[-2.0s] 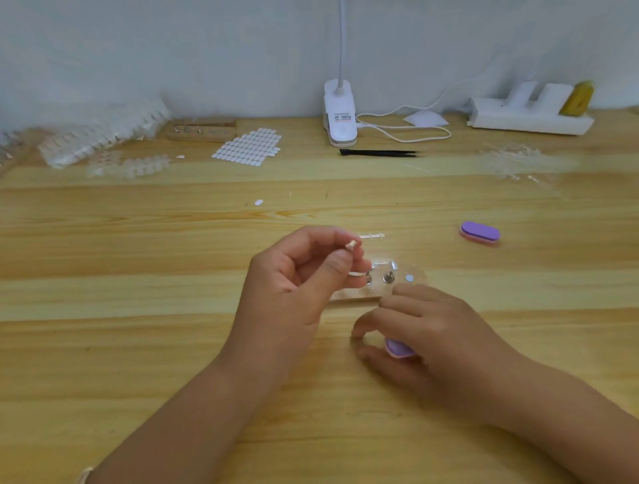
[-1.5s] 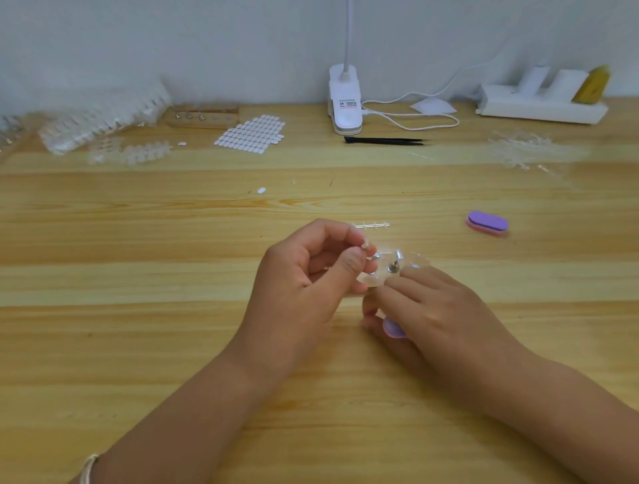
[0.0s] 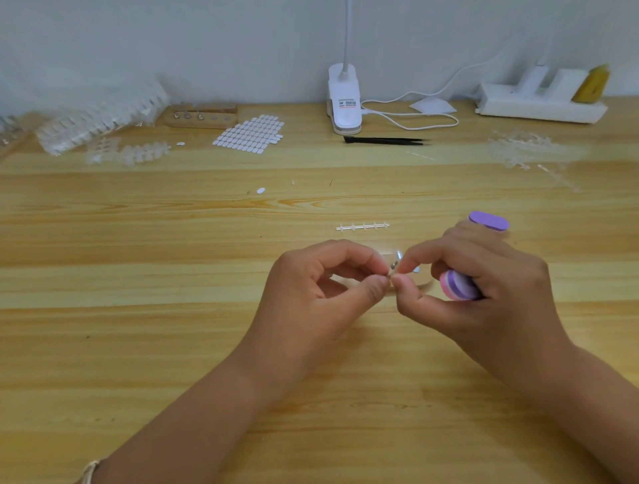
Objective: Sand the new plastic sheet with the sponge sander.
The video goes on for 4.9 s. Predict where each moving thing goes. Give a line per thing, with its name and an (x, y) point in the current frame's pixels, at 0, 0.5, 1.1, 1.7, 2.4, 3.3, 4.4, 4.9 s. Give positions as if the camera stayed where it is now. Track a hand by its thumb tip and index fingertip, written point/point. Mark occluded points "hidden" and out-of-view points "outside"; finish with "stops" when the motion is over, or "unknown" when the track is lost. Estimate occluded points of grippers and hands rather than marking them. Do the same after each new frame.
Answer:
purple and pink sponge sander: (459, 285) (456, 298) (470, 299) (487, 283) (420, 249) (432, 264) (449, 216) (448, 248)
small metal nail stand: (387, 275) (382, 282) (391, 271) (402, 284) (388, 277) (395, 278) (398, 283) (381, 293)
clear plastic nail tip: (392, 273) (386, 277) (393, 262) (403, 260) (390, 259) (411, 260) (405, 264) (396, 281)
left hand: (390, 283)/(391, 275) (383, 284)/(387, 277) (401, 285)/(395, 271) (410, 298)/(407, 253) (404, 310)/(396, 261) (420, 297)/(421, 255) (417, 312)/(411, 263) (386, 295)/(404, 275)
right hand: (396, 270)/(401, 271) (393, 276)/(397, 276) (405, 263)/(404, 253) (412, 266)/(408, 257) (430, 249)/(418, 219) (437, 254)/(444, 228) (448, 228)/(461, 205) (420, 273)/(413, 270)

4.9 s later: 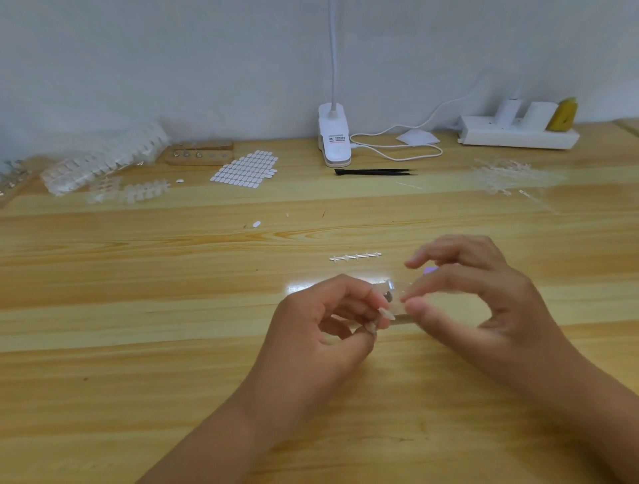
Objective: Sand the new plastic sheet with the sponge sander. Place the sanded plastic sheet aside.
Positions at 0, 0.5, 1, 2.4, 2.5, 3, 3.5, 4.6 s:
wooden board with metal nail stands: (395, 304) (395, 304) (366, 303) outside outside outside outside hidden
small metal nail stand: (372, 325) (375, 328) (408, 295) hidden hidden hidden hidden hidden
clear plastic nail tip: (386, 313) (388, 319) (408, 287) hidden hidden hidden hidden hidden
left hand: (378, 327)/(393, 308) (372, 330)/(391, 289) (345, 311)/(343, 278) outside/(631, 233) outside/(627, 235) outside/(631, 228) (638, 242)/(622, 231) unknown
right hand: (408, 305)/(402, 301) (386, 326)/(380, 307) (406, 305)/(407, 290) outside outside outside (632, 142)/(629, 151) unknown

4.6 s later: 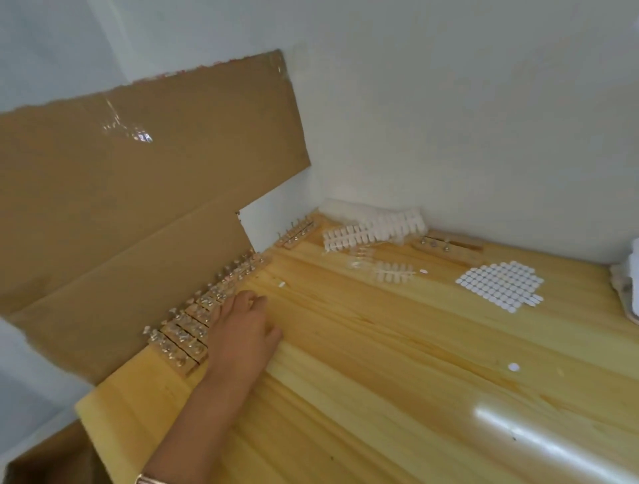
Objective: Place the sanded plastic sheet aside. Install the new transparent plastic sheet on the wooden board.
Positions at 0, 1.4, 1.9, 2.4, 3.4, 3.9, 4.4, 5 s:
wooden board with metal nail stands: (222, 289) hidden hidden outside outside outside outside outside
strip of transparent nail tips: (394, 271) (394, 271) (394, 271) (394, 271) (460, 311) outside (600, 448) (608, 465)

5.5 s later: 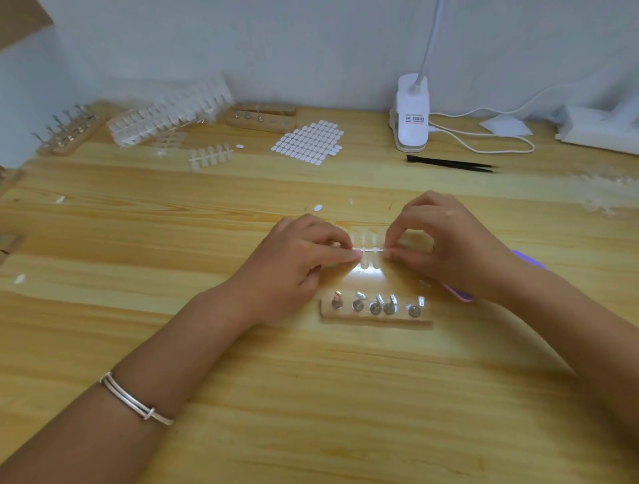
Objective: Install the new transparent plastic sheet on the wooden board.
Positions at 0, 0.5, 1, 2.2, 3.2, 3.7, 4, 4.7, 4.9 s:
strip of transparent nail tips: (367, 250) (334, 251) stops
left hand: (311, 265)/(360, 254) (322, 299)/(334, 284) (345, 302)/(339, 289) (346, 302)/(340, 294) stops
right hand: (387, 256)/(390, 248) (350, 297)/(350, 284) (336, 310)/(321, 280) (342, 308)/(340, 292) (338, 304)/(342, 301) (332, 295)/(336, 293) (334, 309)/(331, 293) (343, 292)/(336, 299) (347, 291)/(337, 295)

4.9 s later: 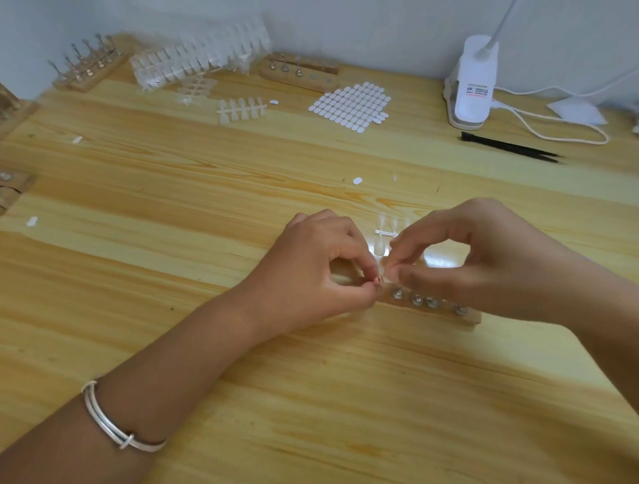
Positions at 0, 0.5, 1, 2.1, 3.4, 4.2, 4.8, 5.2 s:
strip of transparent nail tips: (389, 234) (389, 234) hidden (423, 239) (417, 248) (411, 246) stops
clear plastic nail tip: hidden hidden hidden hidden (419, 264) (403, 289) stops
left hand: (383, 289)/(384, 280) (383, 287)/(383, 281) (383, 285)/(383, 280) (424, 316)/(419, 236) (416, 297)/(414, 253) (412, 298)/(407, 284) stops
right hand: (396, 278)/(384, 281) (381, 271)/(382, 278) (373, 276)/(377, 280) (424, 273)/(431, 248) (426, 271)/(432, 264) (406, 295)/(401, 287) (404, 305)/(399, 288) (399, 299)/(396, 295)

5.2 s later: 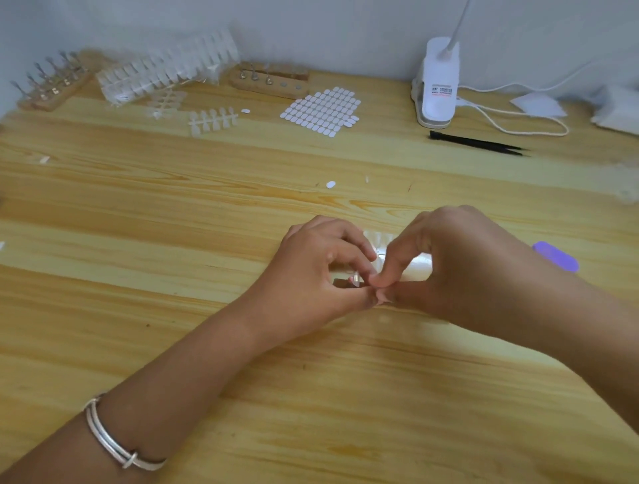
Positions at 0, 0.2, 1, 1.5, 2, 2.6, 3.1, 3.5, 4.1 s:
strip of transparent nail tips: (380, 250) (380, 250) (374, 246) (380, 246) (397, 245) (397, 245) (397, 245) (397, 245) (374, 250)
clear plastic nail tip: hidden hidden hidden (390, 241) (398, 287) stops
left hand: (389, 297)/(379, 284) (390, 295)/(382, 285) (384, 295)/(380, 268) (383, 298)/(379, 269) (404, 300)/(396, 289) (402, 300)/(397, 289) (402, 302)/(395, 290) (404, 299)/(397, 289) (409, 302)/(381, 256)
right hand: (373, 298)/(368, 296) (379, 290)/(374, 282) (380, 249)/(380, 250) (396, 248)/(399, 243) (405, 296)/(406, 289) (396, 305)/(398, 271) (396, 302)/(393, 270) (404, 289)/(415, 309) (378, 282)/(374, 257)

